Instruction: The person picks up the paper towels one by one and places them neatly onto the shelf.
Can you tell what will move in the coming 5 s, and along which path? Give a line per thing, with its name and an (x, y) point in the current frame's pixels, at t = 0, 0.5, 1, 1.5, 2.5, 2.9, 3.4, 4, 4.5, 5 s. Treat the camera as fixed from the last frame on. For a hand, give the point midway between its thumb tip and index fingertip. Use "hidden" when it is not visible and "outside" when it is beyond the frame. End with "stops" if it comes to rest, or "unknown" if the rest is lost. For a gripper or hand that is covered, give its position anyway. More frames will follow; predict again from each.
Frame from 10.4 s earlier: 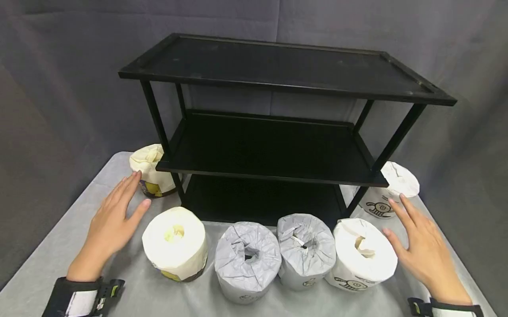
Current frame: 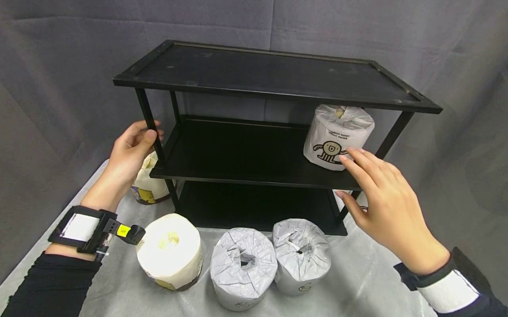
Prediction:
right hand: (338, 172) (333, 188) (329, 207) (328, 226) (305, 256) (301, 261) (298, 263) (300, 262) (301, 261) (303, 261)

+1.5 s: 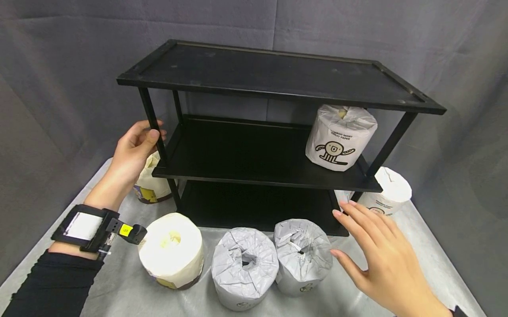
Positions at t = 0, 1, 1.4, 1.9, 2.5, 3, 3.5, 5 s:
gray wrapped paper roll: (303, 256) (303, 256) (303, 256) (303, 256) (303, 256) (302, 255) (303, 254) (317, 245)
right hand: (330, 226) (307, 257) (303, 261) (300, 263) (301, 263) (303, 261) (305, 261) (326, 253)

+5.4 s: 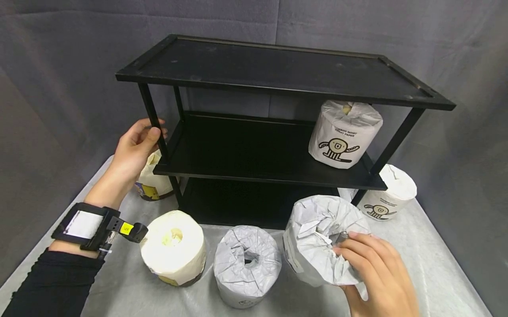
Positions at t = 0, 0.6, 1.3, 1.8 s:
gray wrapped paper roll: (326, 241) (333, 229) (327, 209) (320, 189)
right hand: (339, 253) (348, 244) (342, 225) (334, 203)

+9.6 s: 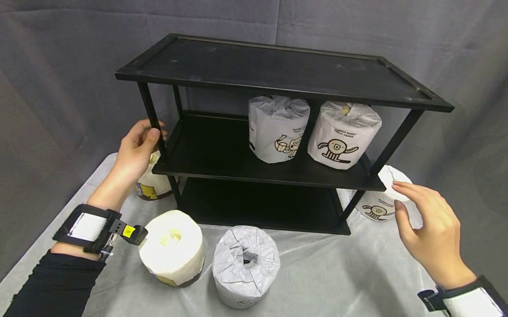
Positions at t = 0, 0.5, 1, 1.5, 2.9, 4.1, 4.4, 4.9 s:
white wrapped paper roll with cartoon print: (385, 194) (385, 194) (385, 194) (385, 194) (383, 195) (383, 201) (383, 209) (384, 227)
right hand: (390, 190) (396, 186) (390, 189) (384, 190) (373, 195) (374, 203) (380, 212) (381, 234)

